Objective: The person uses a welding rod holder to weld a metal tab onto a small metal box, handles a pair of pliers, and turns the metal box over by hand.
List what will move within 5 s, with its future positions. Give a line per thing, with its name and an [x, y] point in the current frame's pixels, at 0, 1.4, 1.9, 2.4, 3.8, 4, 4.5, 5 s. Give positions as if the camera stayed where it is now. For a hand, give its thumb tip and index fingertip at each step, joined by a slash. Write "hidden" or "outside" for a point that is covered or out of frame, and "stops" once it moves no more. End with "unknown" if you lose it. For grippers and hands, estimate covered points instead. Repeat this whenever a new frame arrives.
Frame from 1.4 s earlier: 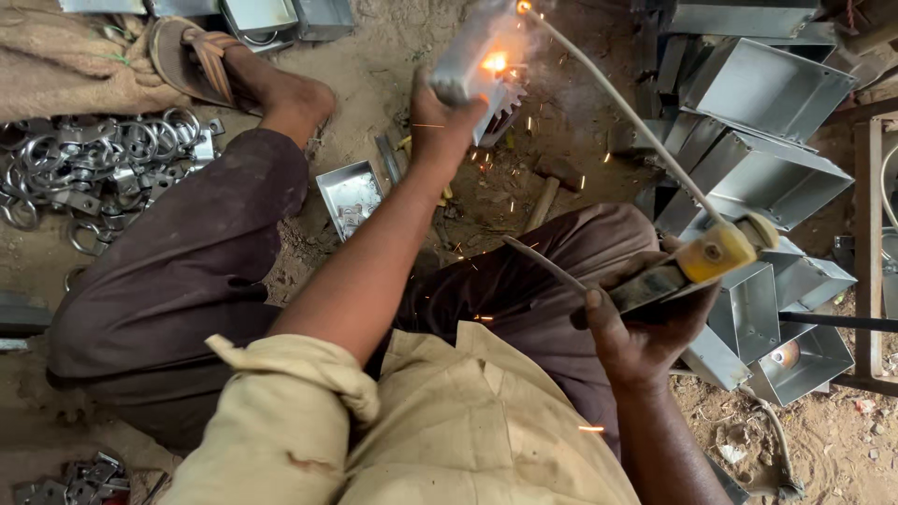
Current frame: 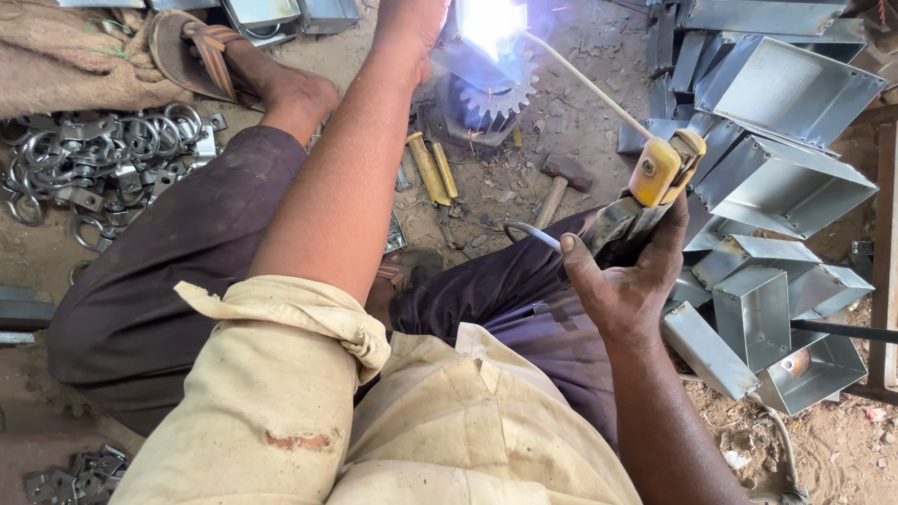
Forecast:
yellow and black welding rod holder with rod: [650, 189] [644, 212] [644, 208] [644, 209] [622, 194] [625, 188] [691, 221] [724, 250]
small silver metal box: [484, 31] hidden hidden hidden [425, 82] [426, 85] [434, 95] [503, 73]
right hand: [572, 241]/[666, 185] [570, 261]/[658, 207] [567, 253]/[650, 200] [570, 256]/[657, 206] [552, 252]/[600, 203] [555, 249]/[593, 209] [613, 255]/[674, 201] [642, 279]/[725, 245]

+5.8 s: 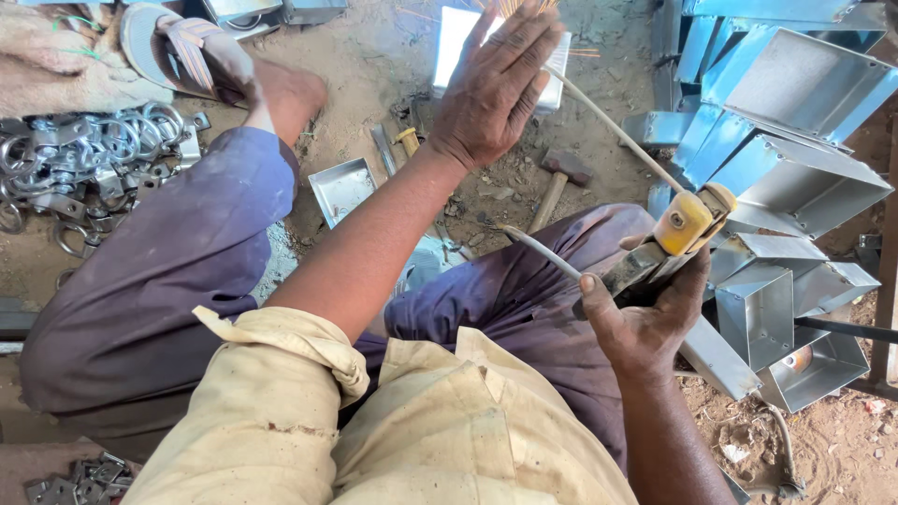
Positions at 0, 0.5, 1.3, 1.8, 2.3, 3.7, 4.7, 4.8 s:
yellow and black welding rod holder with rod: [675, 238] [678, 238] [711, 282] [707, 274] [706, 274] [705, 267] [675, 270] [672, 269]
small metal tab with hole: hidden hidden hidden hidden [370, 187] [433, 166] [542, 99] [542, 100]
left hand: [541, 73]/[557, 24] [552, 73]/[567, 26] [380, 245]/[381, 216] [381, 239]/[383, 231] [369, 191]/[371, 176] [424, 171]/[419, 166] [535, 110]/[518, 107] [538, 108]/[520, 106]
right hand: [591, 280]/[679, 233] [593, 278]/[678, 237] [672, 297]/[702, 259] [667, 296]/[701, 254] [669, 293]/[702, 250] [664, 291]/[697, 247] [600, 296]/[684, 265] [599, 296]/[681, 262]

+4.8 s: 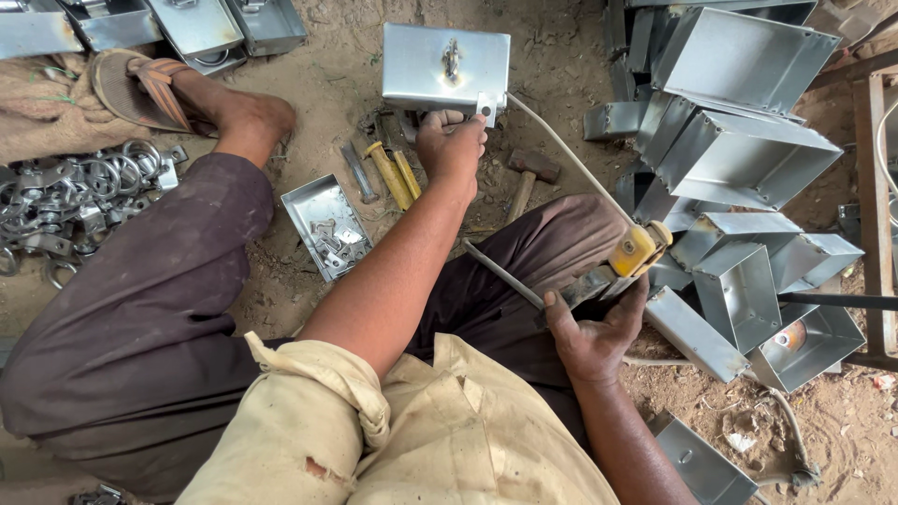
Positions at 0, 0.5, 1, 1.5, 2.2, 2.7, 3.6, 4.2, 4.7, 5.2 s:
yellow and black welding rod holder with rod: [623, 264] [628, 263] [627, 259] [627, 257] [614, 249] [613, 249] [614, 245] [613, 246] [511, 285] [496, 278]
small metal tab with hole: [485, 108] [491, 109] [484, 110] [484, 106] [482, 108] hidden hidden hidden [457, 109] [457, 109]
left hand: [482, 117]/[465, 117] [484, 119]/[467, 116] [479, 118]/[464, 116] [482, 113]/[465, 111] [483, 114]/[463, 112] [481, 114]/[463, 111] [479, 114]/[461, 106] [480, 115]/[461, 113] [380, 225]/[364, 207] [364, 242]/[350, 230]
right hand: [555, 298]/[632, 256] [558, 296]/[634, 253] [558, 290]/[623, 254] [560, 291]/[629, 252] [543, 287]/[618, 243] [542, 285]/[607, 246] [542, 284]/[614, 239] [539, 287]/[611, 243] [490, 304]/[535, 257] [482, 299]/[515, 249]

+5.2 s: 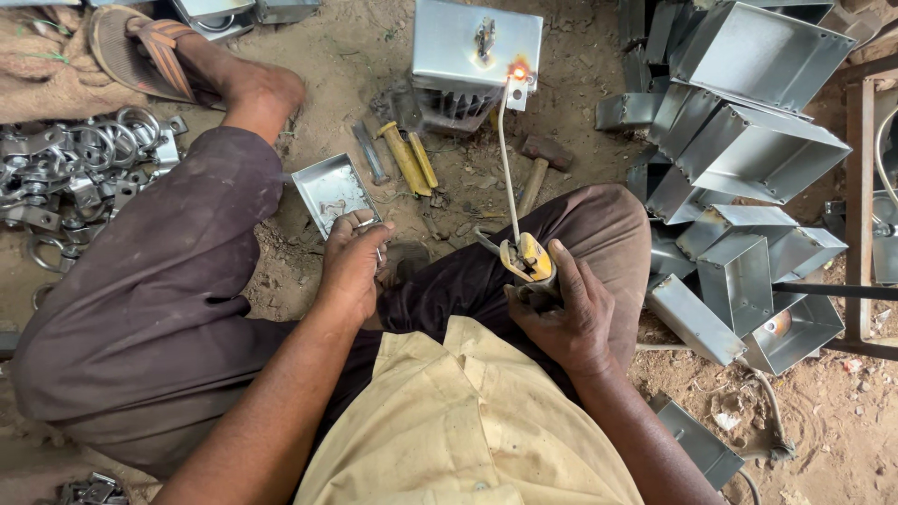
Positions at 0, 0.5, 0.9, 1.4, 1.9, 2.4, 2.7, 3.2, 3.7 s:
yellow and black welding rod holder with rod: [530, 268] [529, 264] [529, 260] [551, 253] [695, 252] [681, 220] [669, 202] [609, 160] [587, 137]
small metal tab with hole: [368, 226] [366, 222] [365, 222] [384, 155] [406, 77] outside outside outside outside
left hand: [389, 227]/[373, 214] [389, 226]/[372, 212] [389, 226]/[372, 213] [388, 182]/[391, 166] [403, 77]/[401, 49] outside outside outside outside
right hand: [512, 289]/[554, 240] [510, 285]/[551, 236] [510, 284]/[552, 234] [520, 281]/[571, 233] [602, 269]/[697, 243] [585, 253]/[671, 215] [576, 243]/[663, 197] [529, 220]/[621, 158] [509, 197]/[595, 132]

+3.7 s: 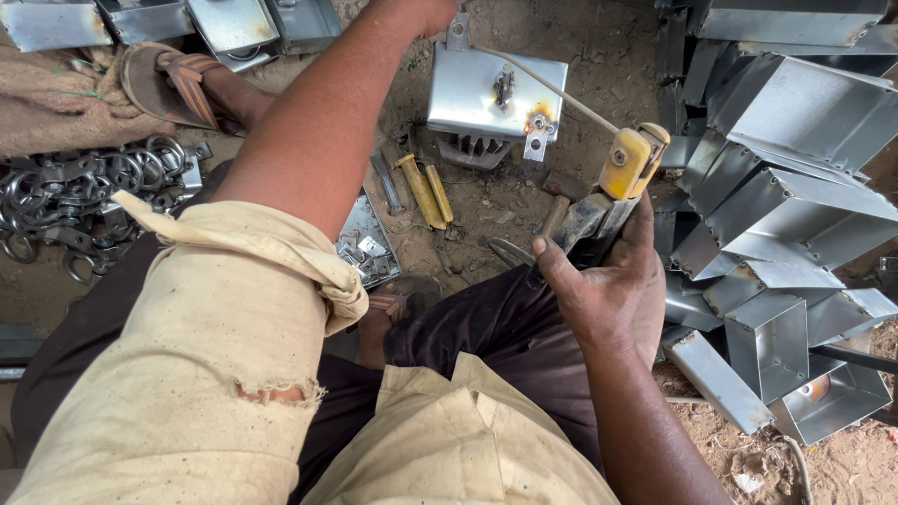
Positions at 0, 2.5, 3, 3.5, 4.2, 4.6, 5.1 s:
yellow and black welding rod holder with rod: [619, 187] [629, 216] [485, 230] [472, 216] [478, 213] [483, 212] [497, 221]
right hand: [538, 242]/[627, 181] [542, 262]/[638, 209] [479, 269]/[514, 200] [464, 262]/[494, 191] [466, 257]/[497, 186] [472, 260]/[507, 189] [477, 263]/[518, 198]

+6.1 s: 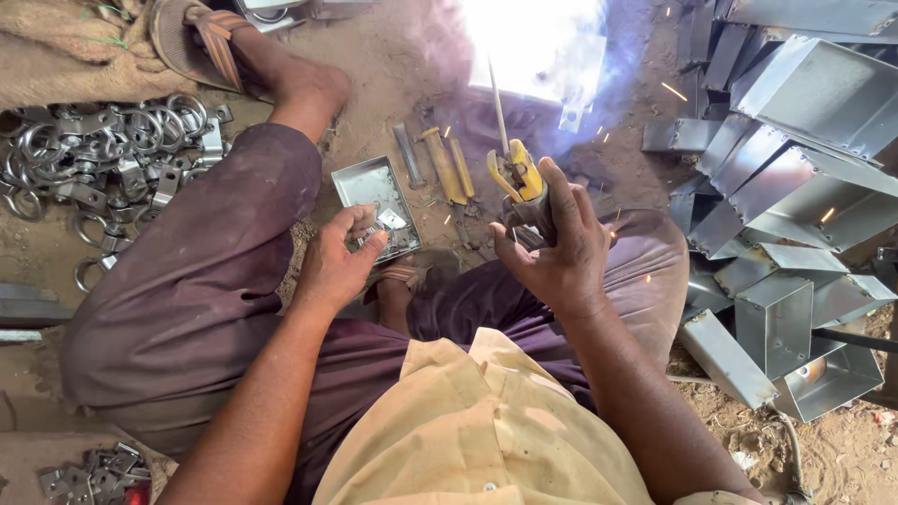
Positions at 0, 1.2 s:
yellow and black welding rod holder with rod: [522, 182] [671, 190]
left hand: [383, 236]/[371, 210] [488, 64]/[487, 85]
right hand: [500, 226]/[547, 158] [649, 170]/[655, 173]

